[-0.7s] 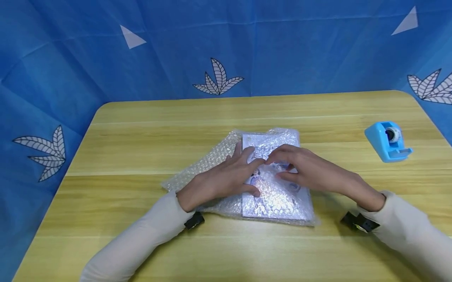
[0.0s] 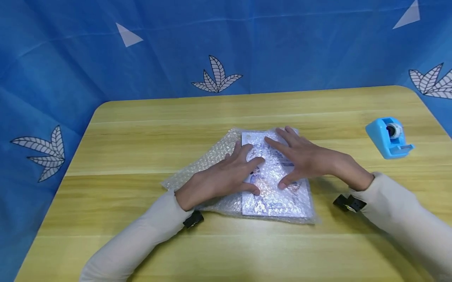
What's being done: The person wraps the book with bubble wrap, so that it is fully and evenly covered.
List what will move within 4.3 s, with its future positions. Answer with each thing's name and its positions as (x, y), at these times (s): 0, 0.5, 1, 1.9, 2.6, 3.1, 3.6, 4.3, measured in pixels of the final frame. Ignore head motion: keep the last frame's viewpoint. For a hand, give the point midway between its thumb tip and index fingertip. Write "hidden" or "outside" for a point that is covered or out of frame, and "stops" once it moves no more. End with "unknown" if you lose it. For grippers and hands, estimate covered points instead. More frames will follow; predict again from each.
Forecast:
left hand: (265, 176) (265, 176) (263, 176) (242, 174) (213, 172) (201, 172) (195, 170) (194, 164)

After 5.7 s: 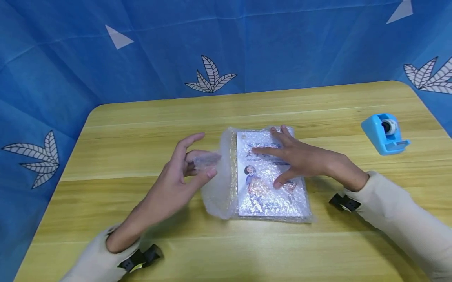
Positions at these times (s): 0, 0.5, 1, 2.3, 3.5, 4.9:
clear bubble wrap sheet: (256, 174) (269, 174) (272, 175) stops
left hand: (211, 152) (247, 161) (263, 169) (268, 181) (269, 181) (264, 194)

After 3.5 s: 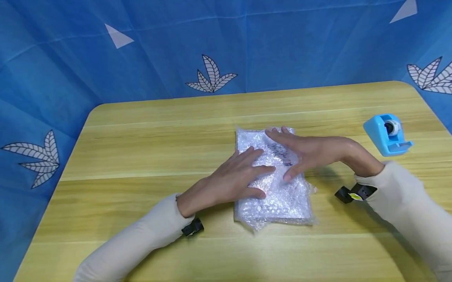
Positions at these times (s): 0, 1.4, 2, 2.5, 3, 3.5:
left hand: (270, 182) (265, 195) (269, 200) (270, 200) (270, 199) (274, 202)

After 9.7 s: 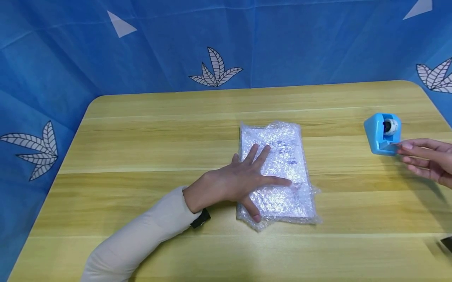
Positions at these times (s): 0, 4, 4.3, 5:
piece of clear tape: hidden hidden (388, 160) (378, 151)

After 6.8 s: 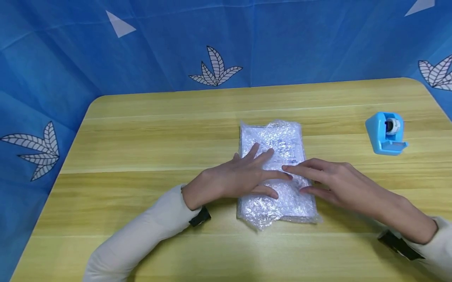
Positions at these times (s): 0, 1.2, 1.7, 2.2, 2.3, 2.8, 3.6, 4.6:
piece of clear tape: (285, 169) (284, 168) (288, 163) (285, 163) (285, 163) (284, 162) (285, 163) (285, 159)
left hand: (285, 185) (282, 169) (282, 166) (285, 163) (286, 161) (280, 161) (279, 164) (276, 163)
right hand: (293, 178) (291, 181) (290, 169) (286, 164) (285, 164) (284, 163) (287, 170) (290, 161)

